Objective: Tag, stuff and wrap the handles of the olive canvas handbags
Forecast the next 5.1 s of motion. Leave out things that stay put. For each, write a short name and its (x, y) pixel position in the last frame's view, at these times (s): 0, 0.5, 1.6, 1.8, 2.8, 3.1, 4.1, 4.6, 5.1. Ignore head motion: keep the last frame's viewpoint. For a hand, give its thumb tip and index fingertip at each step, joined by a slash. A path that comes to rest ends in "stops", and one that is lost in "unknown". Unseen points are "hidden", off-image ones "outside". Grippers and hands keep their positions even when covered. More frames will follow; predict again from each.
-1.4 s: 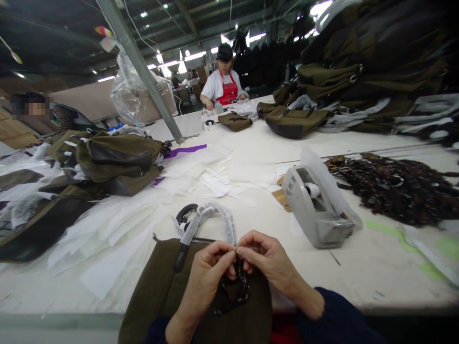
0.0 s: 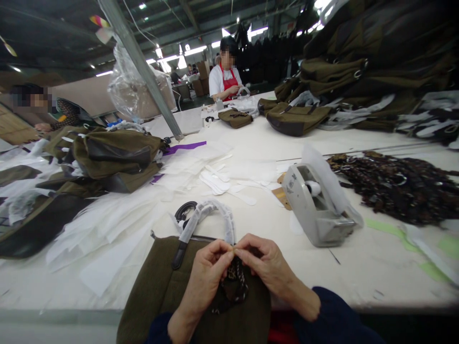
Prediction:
leopard-print charm with braided cord: (235, 278) (231, 271) (228, 286) (234, 284) (224, 288) (222, 287) hidden hidden (217, 291)
left hand: (234, 251)/(234, 258) (228, 271)/(220, 261) (237, 292)/(246, 283) (235, 288)/(241, 288) (224, 274)/(236, 278) (230, 279)/(240, 282) unknown
right hand: (236, 250)/(236, 258) (251, 277)/(240, 278) unknown

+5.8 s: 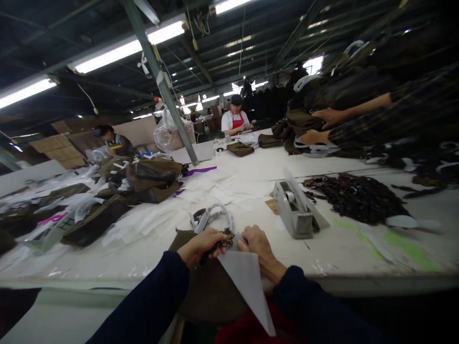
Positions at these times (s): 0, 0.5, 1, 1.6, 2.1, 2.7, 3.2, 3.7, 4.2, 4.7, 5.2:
olive canvas handbag: (208, 279) (208, 279) (208, 279) (208, 279) (208, 279) (208, 279) (208, 279) (208, 279) (209, 259) (223, 242) (217, 245)
leopard-print charm with braided cord: (223, 240) (224, 242) (224, 244) (223, 244) (220, 250) (223, 244) (223, 249) (224, 249) (235, 244) (244, 235) (236, 244)
white tissue wrapping sheet: (247, 280) (246, 281) (244, 277) (229, 297) (226, 298) (225, 291) (229, 280) (228, 254) (243, 257) (243, 253) (223, 259)
left hand: (231, 235)/(225, 251) (229, 242)/(225, 248) (228, 244)/(225, 250) (229, 245)/(226, 254) (223, 240)/(224, 255) (224, 238)/(229, 253) (223, 243)/(227, 253) (222, 242)/(227, 248) (234, 240)/(235, 248) (247, 234)/(242, 240) (233, 241)/(233, 239)
right hand: (242, 241)/(245, 247) (242, 243)/(242, 250) (243, 241)/(244, 248) (223, 310)/(219, 275) (225, 260)/(225, 262) (236, 237)/(236, 239) (235, 236)/(235, 236) (217, 230)/(212, 231) (228, 217)/(231, 220) (252, 210)/(254, 213) (238, 235)/(237, 237)

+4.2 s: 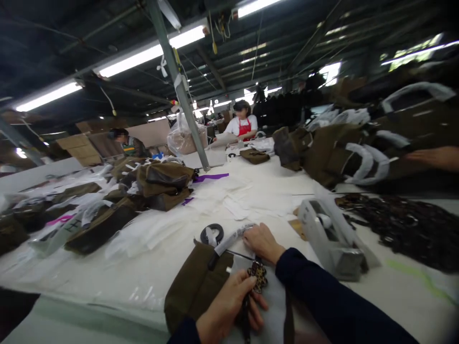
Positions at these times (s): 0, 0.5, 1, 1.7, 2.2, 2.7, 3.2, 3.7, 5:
olive canvas handbag: (219, 291) (236, 271) (232, 286) stops
leopard-print charm with braided cord: (256, 282) (267, 271) (256, 281) (258, 283) (253, 285) (243, 298) (255, 289) (262, 286) (264, 289)
white tissue wrapping sheet: (267, 304) (267, 299) (240, 302) (235, 306) (232, 304) (229, 292) (233, 291) (234, 300) (233, 301)
left hand: (255, 278)/(254, 286) (273, 272)/(264, 276) (253, 277)/(252, 274) (251, 282)/(257, 286) (253, 287)/(260, 293) (249, 308)/(253, 300) (250, 293)/(249, 309) (261, 287)/(265, 293) (248, 303)/(261, 293)
right hand: (243, 239)/(246, 242) (272, 233)/(274, 236) (259, 269)/(256, 270) (278, 305)/(270, 298) (262, 282)/(263, 288) (258, 281)/(263, 284) (266, 288)/(268, 292) (280, 303)/(277, 304) (278, 293)/(277, 298)

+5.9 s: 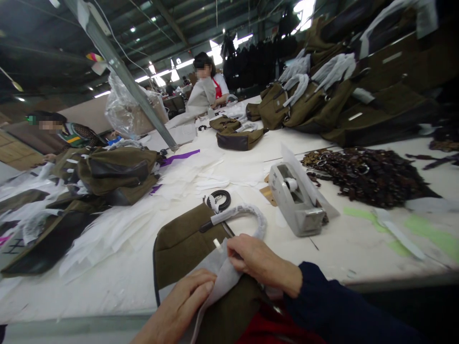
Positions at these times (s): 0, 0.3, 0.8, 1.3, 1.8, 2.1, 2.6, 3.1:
white tissue wrapping sheet: (204, 280) (209, 280) (197, 280) (196, 281) (191, 287) (193, 287) (198, 287) (194, 284)
left hand: (212, 283)/(222, 291) (221, 293)/(227, 268) (222, 289)/(233, 266) (219, 285)/(233, 266) (225, 286)/(236, 268) (223, 283)/(233, 270) (224, 267)/(226, 276) (226, 266)/(233, 267)
right hand: (237, 260)/(235, 262) (236, 260)/(234, 261) (235, 258)/(233, 259) (226, 254)/(219, 248) (232, 263)/(231, 267) (232, 269)/(234, 273) (241, 267)/(237, 268) (239, 283)/(231, 267)

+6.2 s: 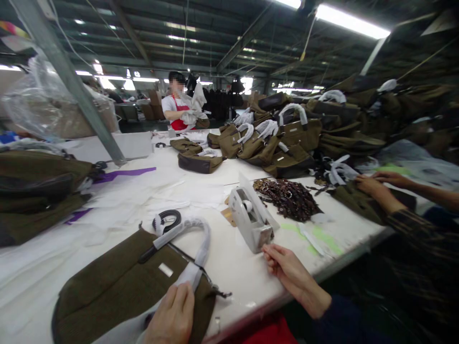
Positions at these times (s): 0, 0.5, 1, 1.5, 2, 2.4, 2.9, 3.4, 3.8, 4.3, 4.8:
white tissue wrapping sheet: (154, 317) (140, 332) (139, 331) (138, 332) (138, 335) (135, 338) (136, 338) (137, 337) stops
piece of clear tape: (264, 246) (189, 276) (189, 273) (180, 276) (185, 274) (182, 278) hidden hidden hidden hidden hidden
left hand: (167, 311)/(191, 289) (183, 301)/(193, 288) (180, 302)/(190, 288) (182, 300)/(192, 291) (182, 303)/(192, 291) (182, 302)/(191, 289) (182, 302)/(190, 288) (181, 296)/(189, 277) (179, 296)/(188, 272) (182, 306)/(194, 283) (184, 305)/(194, 283)
right hand: (267, 247)/(268, 253) (185, 276)/(192, 280) (190, 271)/(193, 273) (180, 276)/(185, 273) (187, 285)/(186, 275) (196, 279)/(185, 280) (207, 274)/(190, 284) (214, 268)/(193, 280) (214, 267)/(193, 280) (214, 266)/(194, 277) (203, 265)/(192, 273)

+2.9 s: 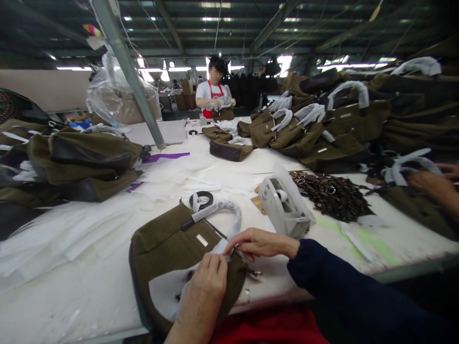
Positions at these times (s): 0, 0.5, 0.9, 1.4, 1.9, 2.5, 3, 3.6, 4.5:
left hand: (217, 268)/(223, 258) (216, 263)/(224, 250) (216, 262)/(223, 245) (217, 271)/(228, 255) (219, 270)/(227, 255) (219, 269)/(226, 256) (219, 270)/(228, 257) (219, 271)/(228, 256) (214, 266)/(221, 259)
right hand: (240, 250)/(225, 255) (246, 247)/(227, 253) (246, 246)/(227, 253) (246, 245)/(227, 251) (237, 242)/(226, 247) (226, 217)/(216, 245) (220, 230)/(218, 224) (217, 243)/(219, 238) (226, 256)/(221, 252)

